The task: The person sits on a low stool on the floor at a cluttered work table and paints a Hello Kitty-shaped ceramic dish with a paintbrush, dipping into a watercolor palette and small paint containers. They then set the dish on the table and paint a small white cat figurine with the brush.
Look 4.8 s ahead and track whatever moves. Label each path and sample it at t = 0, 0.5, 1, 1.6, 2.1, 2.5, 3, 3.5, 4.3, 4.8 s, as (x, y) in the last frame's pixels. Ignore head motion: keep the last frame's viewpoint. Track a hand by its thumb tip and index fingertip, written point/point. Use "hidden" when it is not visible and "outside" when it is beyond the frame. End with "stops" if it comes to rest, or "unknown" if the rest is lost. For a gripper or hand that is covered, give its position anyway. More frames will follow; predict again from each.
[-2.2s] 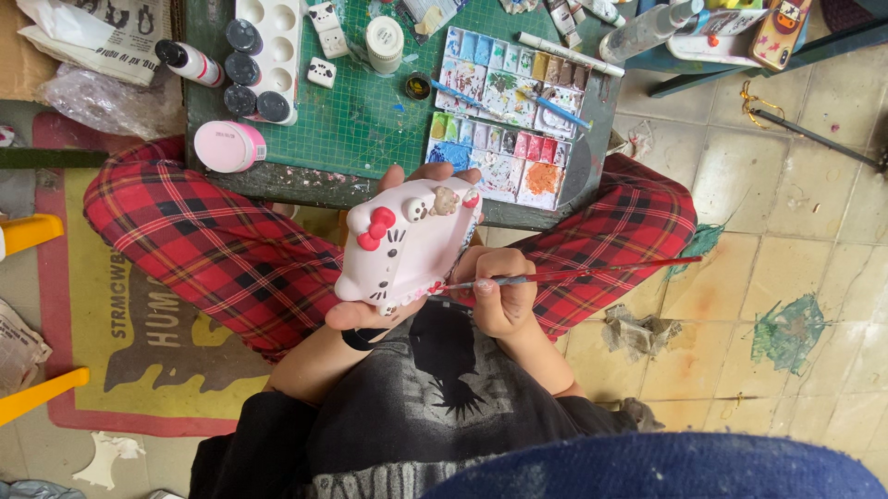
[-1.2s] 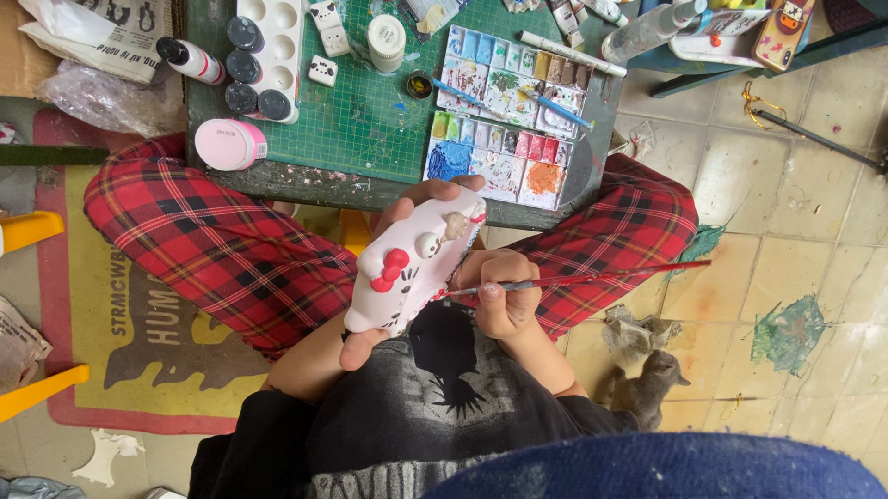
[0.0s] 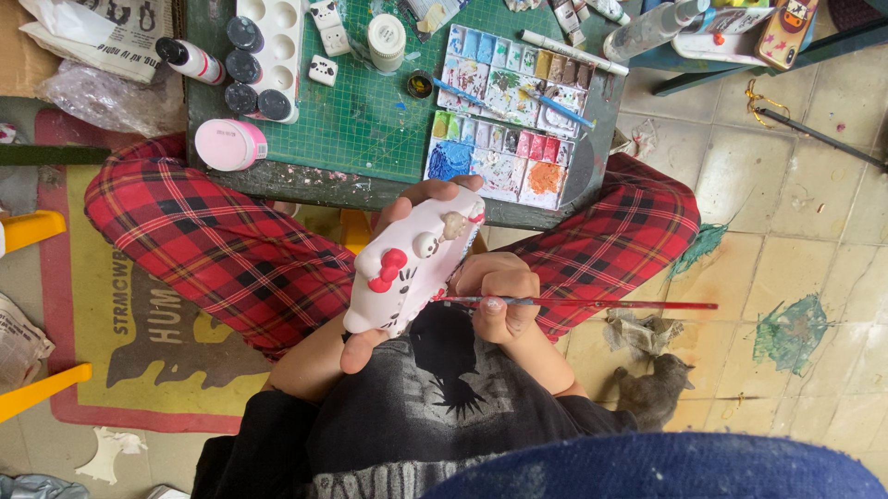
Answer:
pink Hello Kitty ceramic dish: (415, 259) (413, 259) (412, 256) (413, 255) (410, 250) (401, 242) (400, 206) (407, 205) (414, 208) (416, 208)
long red-handled paintbrush: (579, 302) (575, 303) (575, 301) (573, 299) (577, 283) (566, 300) (580, 241) (570, 255) (578, 261) (581, 276)
left hand: (333, 373)/(396, 206) (334, 371)/(394, 204) (336, 369)/(388, 195) (337, 367)/(391, 193) (338, 355)/(389, 191) (314, 330)/(379, 171) (284, 217)/(364, 139) (359, 220)/(420, 179) (381, 228)/(432, 194) (382, 230)/(439, 201)
right hand: (490, 297)/(488, 289) (482, 292)/(485, 284) (483, 289)/(483, 284) (482, 292)/(484, 286) (499, 284)/(493, 275) (485, 297)/(484, 285) (537, 241)/(530, 235) (514, 257)/(504, 252) (502, 264)/(493, 262) (500, 271)/(491, 265)

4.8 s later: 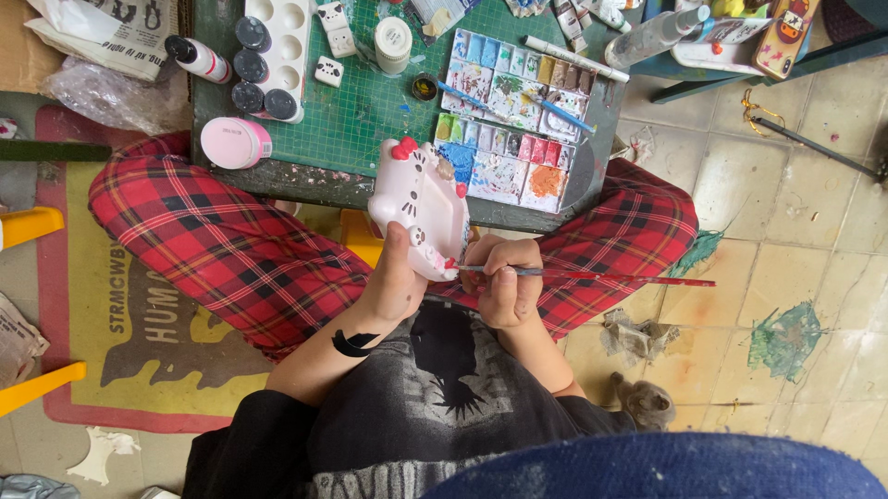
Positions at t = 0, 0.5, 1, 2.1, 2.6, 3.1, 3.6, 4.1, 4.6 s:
pink Hello Kitty ceramic dish: (420, 208) (420, 207) (419, 207) (418, 205) (417, 196) (371, 184) (311, 161) (262, 142) (333, 155)
long red-handled paintbrush: (583, 276) (583, 287) (584, 291) (577, 314) (569, 237) (691, 203) (682, 1) outside (611, 182)
left hand: (388, 228)/(442, 202) (386, 228)/(439, 199) (388, 227)/(443, 200) (388, 223)/(439, 196) (338, 185)/(406, 149) (272, 177)/(373, 120) (216, 162)/(315, 100) (159, 141)/(241, 86) (255, 146)/(329, 101)
right hand: (503, 270)/(494, 264) (501, 272)/(492, 264) (505, 275)/(496, 267) (502, 277)/(493, 268) (510, 239)/(507, 235) (639, 173)/(646, 173) outside outside (587, 170)/(586, 170)

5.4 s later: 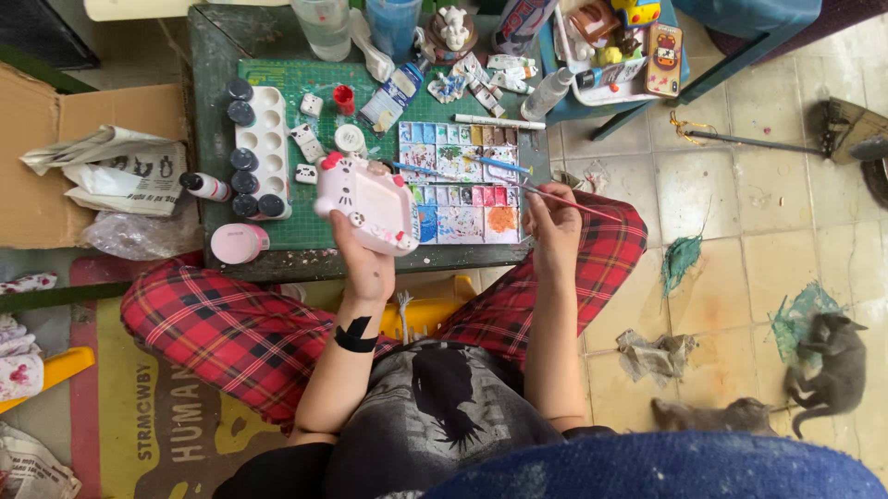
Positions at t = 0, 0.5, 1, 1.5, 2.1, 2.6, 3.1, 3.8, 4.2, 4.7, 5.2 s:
pink Hello Kitty ceramic dish: (366, 204) (360, 247) (369, 248) (370, 249) (369, 250) (359, 284) (360, 293) (360, 292) (360, 291) (356, 286) (356, 231)
long red-handled paintbrush: (568, 202) (534, 247) (534, 240) (533, 242) (532, 242) (542, 253) (547, 256) (552, 281) (550, 289) (550, 256) (545, 230)
left hand: (330, 218)/(354, 182) (376, 264)/(354, 218) (394, 277)/(372, 234) (395, 281)/(378, 240) (392, 286)/(392, 250) (420, 352)/(313, 254) (428, 372)/(321, 276) (440, 368)/(326, 282) (438, 366)/(325, 283) (422, 370)/(316, 267) (286, 238)/(370, 167)
right hand: (541, 191)/(541, 188) (485, 243)/(481, 242) (472, 248)/(465, 251) (469, 249)/(464, 254) (468, 250)/(462, 254) (485, 259)/(479, 262) (482, 267)/(476, 267) (477, 279)/(475, 276) (473, 281)/(471, 281) (501, 261)/(492, 262) (523, 230)/(510, 235)

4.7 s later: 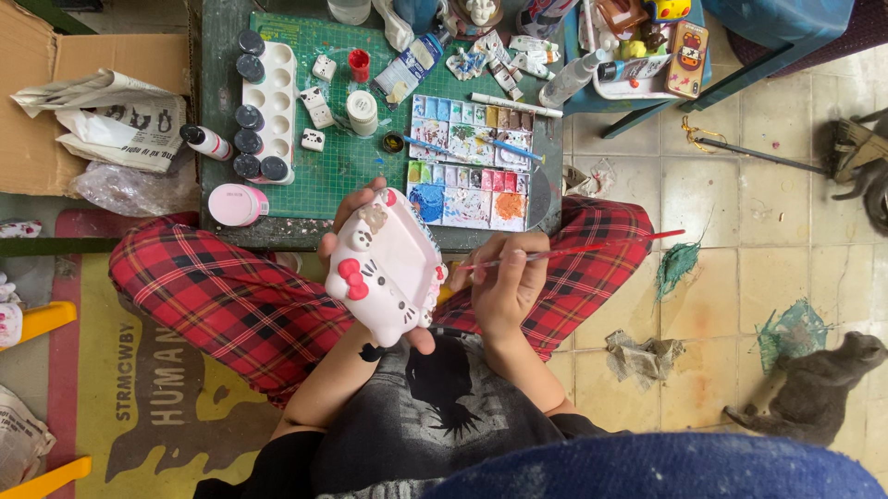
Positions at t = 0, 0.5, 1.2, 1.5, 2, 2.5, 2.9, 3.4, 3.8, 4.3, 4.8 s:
pink Hello Kitty ceramic dish: (386, 265) (384, 205) (367, 191) (340, 199) (344, 184) (333, 192) stops
long red-handled paintbrush: (569, 251) (565, 224) (544, 196) (513, 178) (515, 174) (529, 174) (548, 184) (560, 179) (552, 167) (552, 179) (553, 180)
small white square cat figurine: (323, 67) (323, 67) (323, 67) (323, 67) (323, 67) (323, 67) (323, 67) (325, 72) (375, 179) (380, 211) (398, 219)
left hand: (430, 358)/(329, 241) (295, 208)/(388, 141) (307, 164)/(366, 152) (294, 179)/(345, 173) (295, 159)/(324, 184) (320, 176)/(295, 189) (322, 67)/(307, 41) (329, 62)/(313, 34) (385, 174)/(372, 141) (395, 211)/(385, 168) (406, 220)/(393, 189)
right hand: (517, 252)/(507, 252) (542, 222)/(527, 226) (518, 192)/(509, 197) (481, 176)/(477, 179) (488, 173)/(486, 176) (502, 171)/(498, 175) (520, 180)/(516, 184) (542, 172)/(544, 169) (534, 161)/(538, 161) (527, 172)/(532, 175) (525, 173)/(531, 175)

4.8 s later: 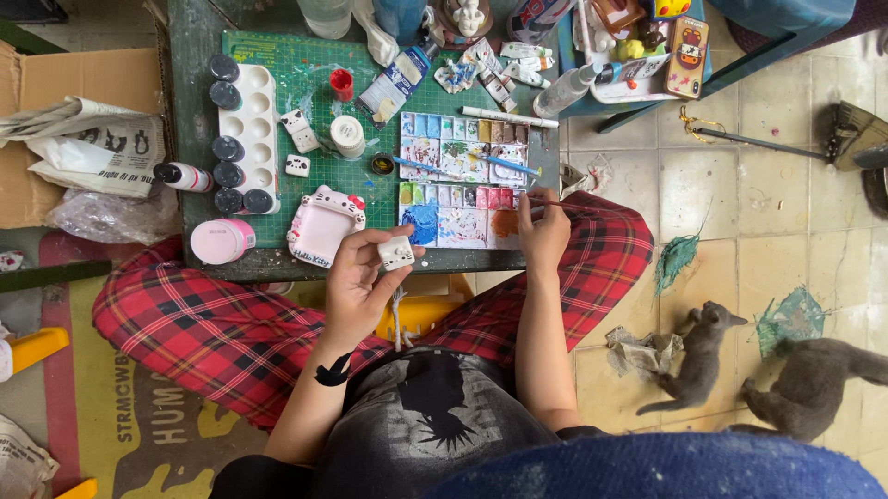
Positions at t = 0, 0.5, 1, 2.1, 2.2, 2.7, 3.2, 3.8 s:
long red-handled paintbrush: (555, 202) (545, 278) (556, 300) stops
small white square cat figurine: (395, 254) (425, 283) (435, 300) (432, 303) stops
left hand: (405, 269)/(390, 238) (443, 295)/(409, 282) (452, 310)/(419, 304) stops
right hand: (526, 196)/(532, 197) (503, 276)/(501, 272) (482, 300)/(485, 298) stops

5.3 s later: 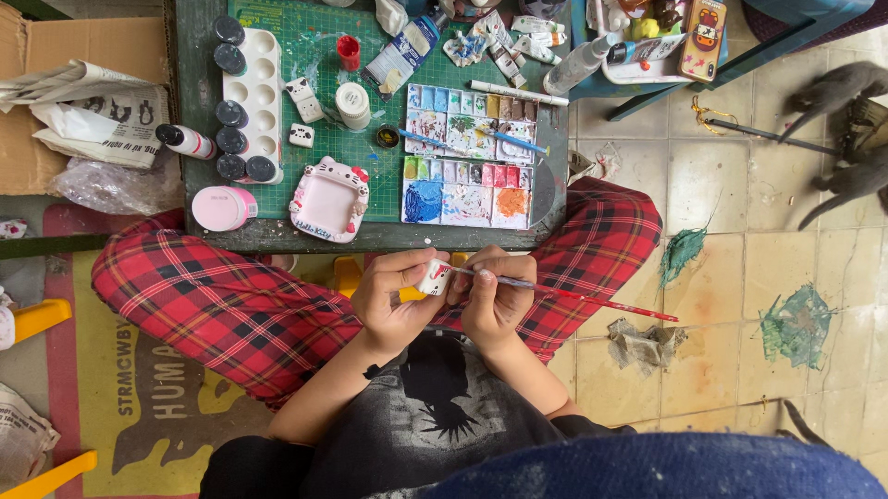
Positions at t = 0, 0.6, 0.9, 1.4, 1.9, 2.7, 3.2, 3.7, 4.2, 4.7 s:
right hand: (484, 272)/(489, 267) (476, 273)/(482, 272) (478, 274)/(483, 271) (482, 275)/(484, 270) (479, 276)/(482, 271) (482, 272)/(485, 269) (481, 275)/(484, 272) (488, 276)/(491, 270) (485, 286)/(489, 277) (484, 290)/(488, 279)

